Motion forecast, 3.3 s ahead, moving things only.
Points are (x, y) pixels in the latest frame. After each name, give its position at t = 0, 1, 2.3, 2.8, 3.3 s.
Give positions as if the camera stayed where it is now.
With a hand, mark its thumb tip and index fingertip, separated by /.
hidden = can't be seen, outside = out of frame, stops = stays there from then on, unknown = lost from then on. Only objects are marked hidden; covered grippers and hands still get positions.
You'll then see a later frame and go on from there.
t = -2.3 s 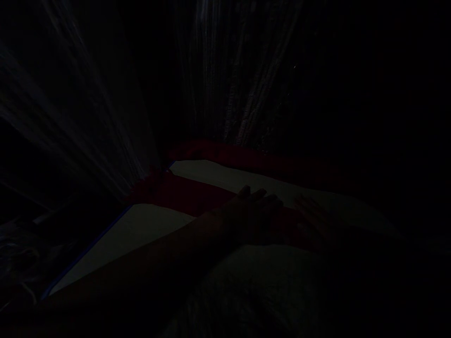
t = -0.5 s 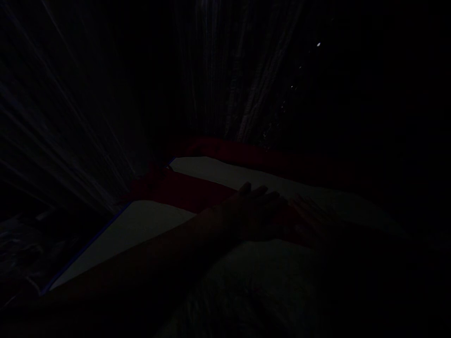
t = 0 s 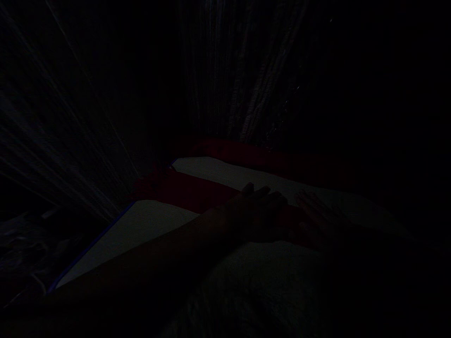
left hand: (296, 239)/(287, 199) (298, 240)/(287, 199) (292, 232)/(293, 207) (290, 233)/(293, 207) (292, 234)/(287, 200)

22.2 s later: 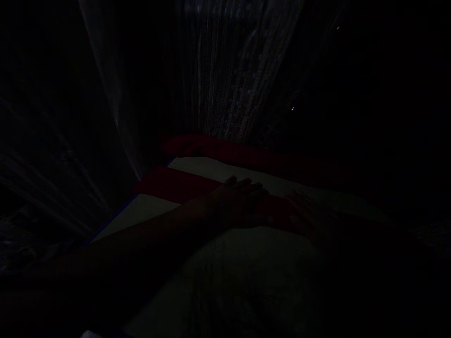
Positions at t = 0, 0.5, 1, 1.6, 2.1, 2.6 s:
left hand: (276, 222)/(268, 191) (275, 224)/(269, 191) (276, 226)/(269, 191) (275, 226)/(278, 213) (275, 227)/(276, 221) (277, 219)/(280, 208)

